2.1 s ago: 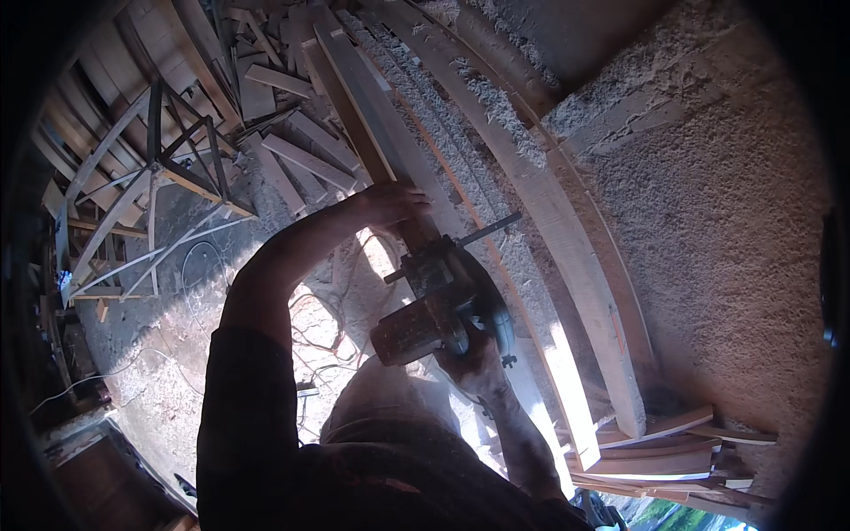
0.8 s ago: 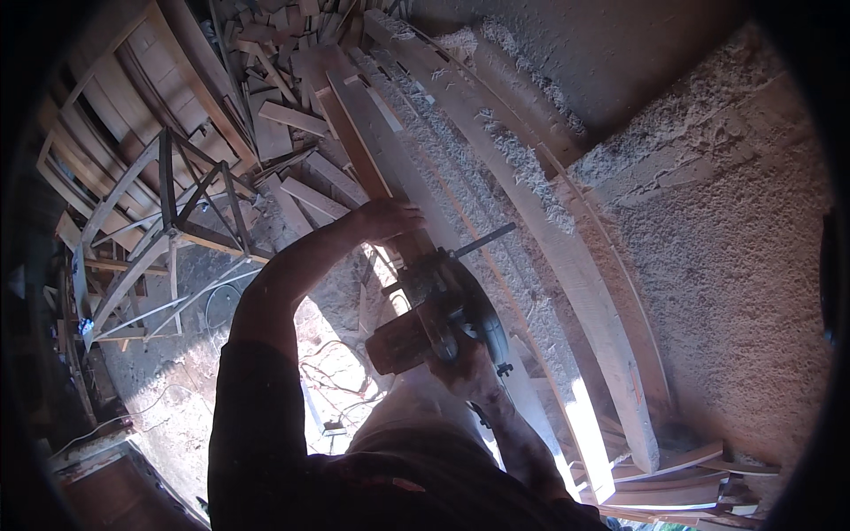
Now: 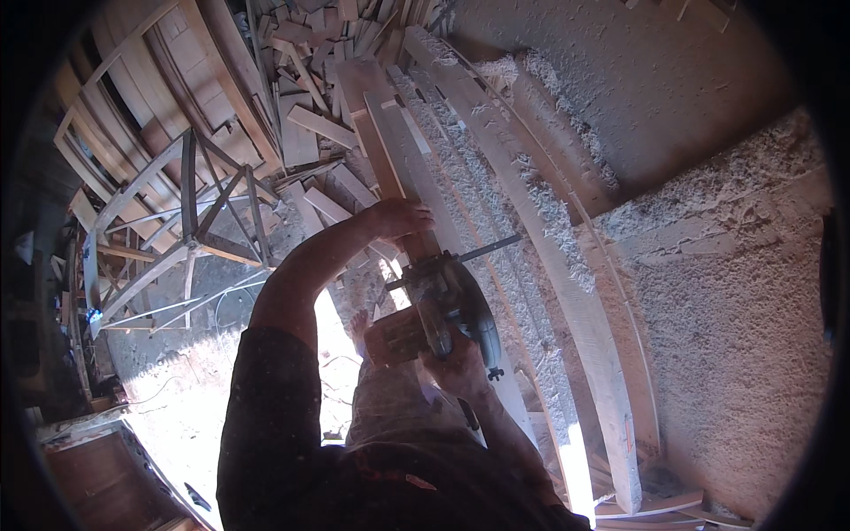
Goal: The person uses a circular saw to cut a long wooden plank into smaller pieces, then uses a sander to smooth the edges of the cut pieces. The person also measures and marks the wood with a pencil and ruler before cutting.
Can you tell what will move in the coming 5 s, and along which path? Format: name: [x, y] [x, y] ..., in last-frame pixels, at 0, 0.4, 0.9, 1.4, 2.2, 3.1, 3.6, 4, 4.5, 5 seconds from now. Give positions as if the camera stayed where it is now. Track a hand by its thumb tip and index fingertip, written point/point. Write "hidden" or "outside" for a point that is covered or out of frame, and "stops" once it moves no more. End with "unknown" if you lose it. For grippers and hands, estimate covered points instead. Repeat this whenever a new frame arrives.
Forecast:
circular saw with guide fence: [438, 311] [426, 273] [405, 221] [389, 181] [374, 138] [368, 114] [363, 106] [362, 99] [358, 91] [344, 56]
long wooden plank: [417, 243] [401, 199] [380, 143] [366, 105] [338, 35] stops
left hand: [400, 251]/[431, 224] [395, 221]/[426, 201] [383, 188]/[412, 166] [373, 162]/[399, 141] [332, 132]/[334, 143] [314, 135]/[331, 135] [310, 127]/[327, 126] [309, 122]/[325, 123] [307, 115]/[323, 115] [294, 79]/[310, 77]
right hand: [423, 356]/[434, 314] [411, 317]/[423, 278] [394, 263]/[404, 227] [374, 217]/[389, 193] [360, 167]/[374, 145] [348, 131]/[361, 114] [346, 122]/[358, 107] [340, 110]/[353, 98] [338, 97]/[347, 84] [332, 65]/[339, 49]

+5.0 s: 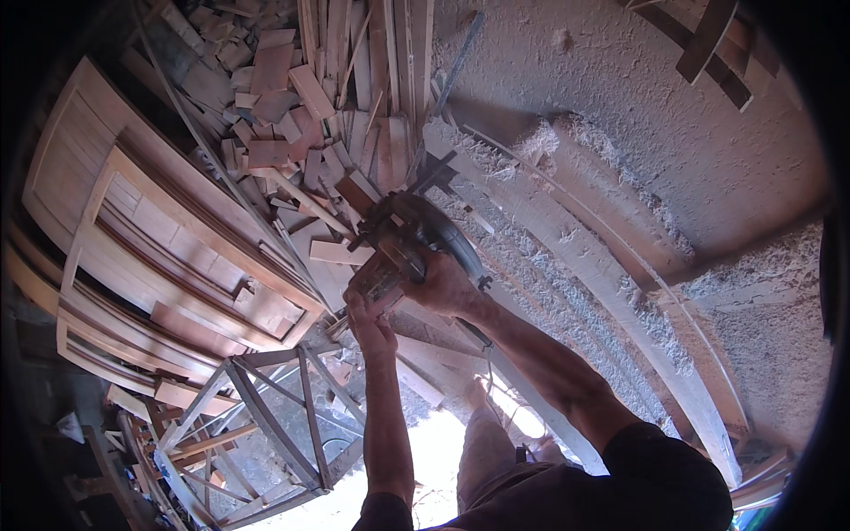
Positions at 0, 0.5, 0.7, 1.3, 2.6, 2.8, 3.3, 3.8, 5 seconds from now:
circular saw with guide fence: [404, 243] [561, 333] [648, 432] outside outside outside hidden outside outside
long wooden plank: [452, 342] [452, 342] [452, 342] [575, 424] [666, 444] [686, 452] [624, 453] [618, 466] [614, 466]
left hand: [349, 295]/[360, 273] [472, 394]/[481, 360] [565, 458]/[573, 432] [585, 405]/[553, 395] [712, 506]/[716, 494] [690, 483]/[697, 471] [623, 464]/[634, 452] [646, 473]/[609, 469] [628, 463]/[604, 460]
right hand: [404, 277]/[399, 244] [558, 410]/[566, 373] [640, 483]/[652, 457] outside outside outside outside outside/[716, 529] outside

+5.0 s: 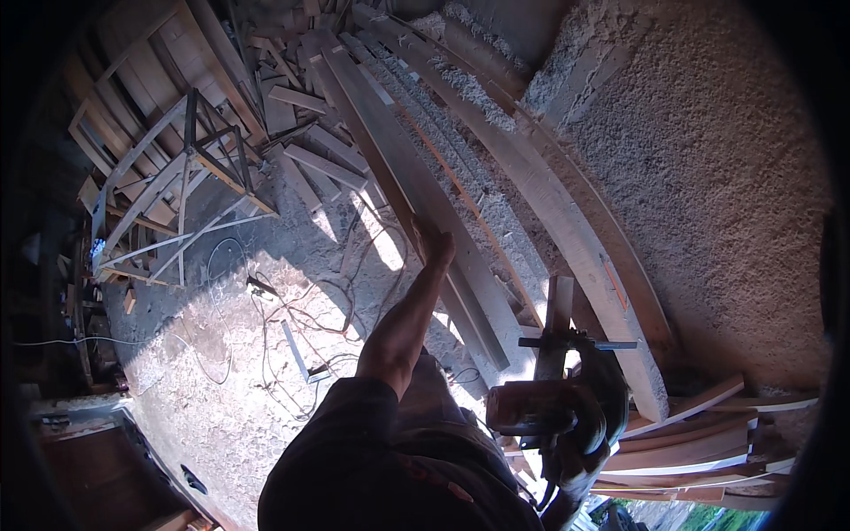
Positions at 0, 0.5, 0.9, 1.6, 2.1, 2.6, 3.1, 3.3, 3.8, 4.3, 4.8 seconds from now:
circular saw with guide fence: [563, 405] [543, 404] [502, 398] [488, 386] [488, 387] [480, 374] [469, 348] [464, 342] [453, 323] [446, 303] [425, 273]
long wooden plank: [418, 219] [385, 207] [409, 215] [414, 228] [413, 228] [412, 226] [407, 217] [402, 213] [399, 209] [402, 205] [395, 195]
left hand: [444, 234]/[410, 214] [404, 197]/[388, 188] [425, 282]/[455, 245] [438, 310]/[464, 272] [438, 309]/[464, 274] [432, 302]/[462, 273] [420, 281]/[450, 250] [416, 276]/[446, 244] [409, 259]/[437, 228] [407, 245]/[433, 218] [394, 222]/[420, 196]
right hand: [567, 440]/[585, 395] [535, 446]/[547, 421] [495, 446]/[505, 417] [482, 432]/[495, 403] [484, 432]/[490, 408] [477, 421]/[480, 391] [465, 400]/[469, 367] [460, 393]/[465, 357] [450, 373]/[455, 336] [441, 353]/[448, 317] [423, 317]/[427, 283]

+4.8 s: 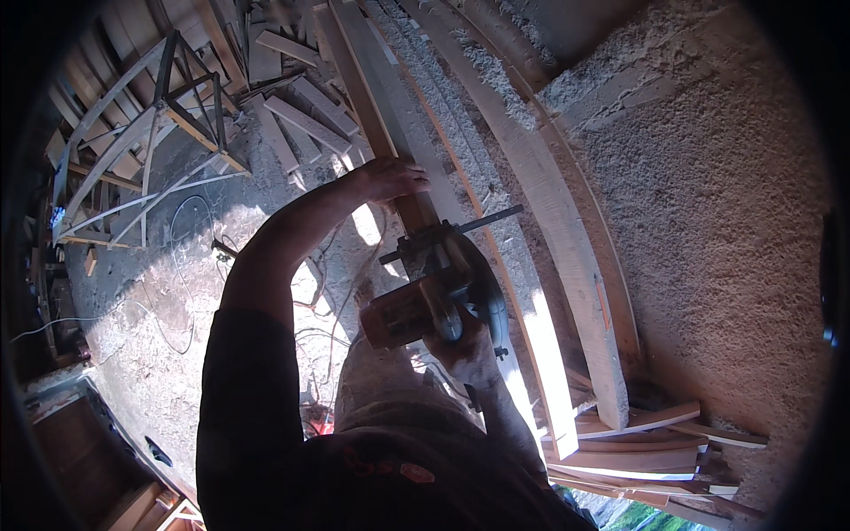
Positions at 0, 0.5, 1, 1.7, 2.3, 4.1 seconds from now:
circular saw with guide fence: [436, 288] [419, 241] [406, 209] [390, 171] [374, 128] [337, 34]
long wooden plank: [398, 179] [391, 157] [385, 143] [375, 115] [363, 85] [330, 7]
left hand: [392, 208]/[427, 186] [384, 177]/[416, 156] [376, 159]/[409, 136] [365, 133]/[396, 113] [360, 107]/[388, 90] [335, 44]/[357, 30]
right hand: [430, 337]/[437, 299] [412, 289]/[419, 254] [395, 255]/[407, 222] [378, 209]/[390, 192] [363, 167]/[374, 132] [323, 55]/[337, 36]

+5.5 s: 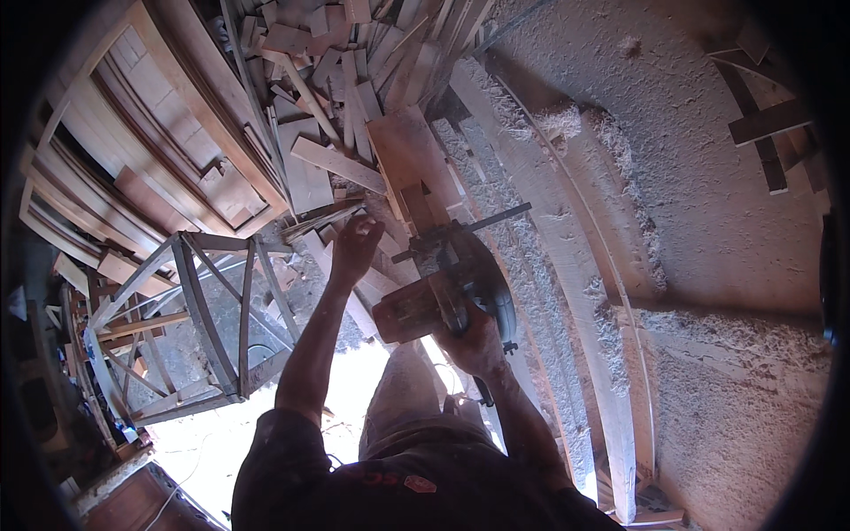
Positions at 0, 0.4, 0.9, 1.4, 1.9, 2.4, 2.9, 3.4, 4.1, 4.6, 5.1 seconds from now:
circular saw with guide fence: [448, 281] [441, 260] [432, 237] [420, 212] [409, 177] [358, 209] [386, 482] [384, 507] [327, 516] [303, 489] [319, 478]
left hand: [381, 234]/[374, 222] [371, 288]/[388, 280] [358, 266]/[377, 253] [349, 244]/[367, 232] [335, 204]/[349, 193] [278, 318]/[285, 272] [375, 526]/[375, 495] [396, 518]/[404, 498] [405, 514]/[398, 511] [398, 522]/[398, 520] [394, 528]/[394, 524]
right hand: [438, 330]/[446, 289] [425, 304]/[434, 268] [416, 279]/[422, 243] [408, 251]/[414, 224] [390, 206]/[394, 175] [358, 322]/[357, 272] [407, 500]/[387, 482] [389, 519]/[356, 517] [348, 521]/[334, 521] [333, 494]/[327, 494] [351, 478]/[346, 477]

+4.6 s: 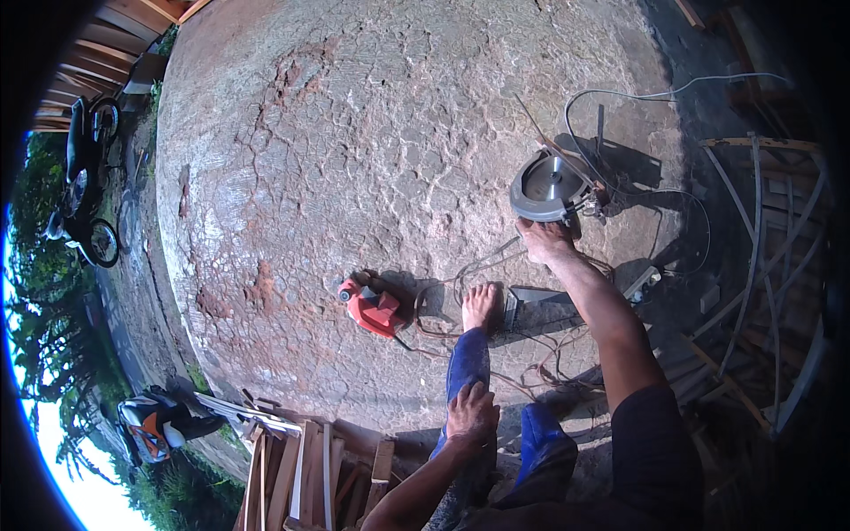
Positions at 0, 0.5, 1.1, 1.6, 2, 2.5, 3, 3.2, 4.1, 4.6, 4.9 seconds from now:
circular saw with guide fence: [558, 186] [532, 202] [527, 219] [541, 222] stops
long wooden plank: [690, 523] [690, 523] [690, 523] [690, 523] [690, 523] outside outside outside outside outside outside
left hand: [497, 410]/[490, 400] [496, 408]/[490, 396] [486, 401]/[480, 386] [474, 387]/[475, 372] [484, 393]/[480, 374] [562, 513]/[570, 503] outside outside outside outside outside
right hand: [535, 248]/[522, 220] [509, 257]/[503, 239] [471, 280]/[473, 265] [547, 428]/[549, 420] outside outside outside outside outside outside [421, 528]/[421, 528]

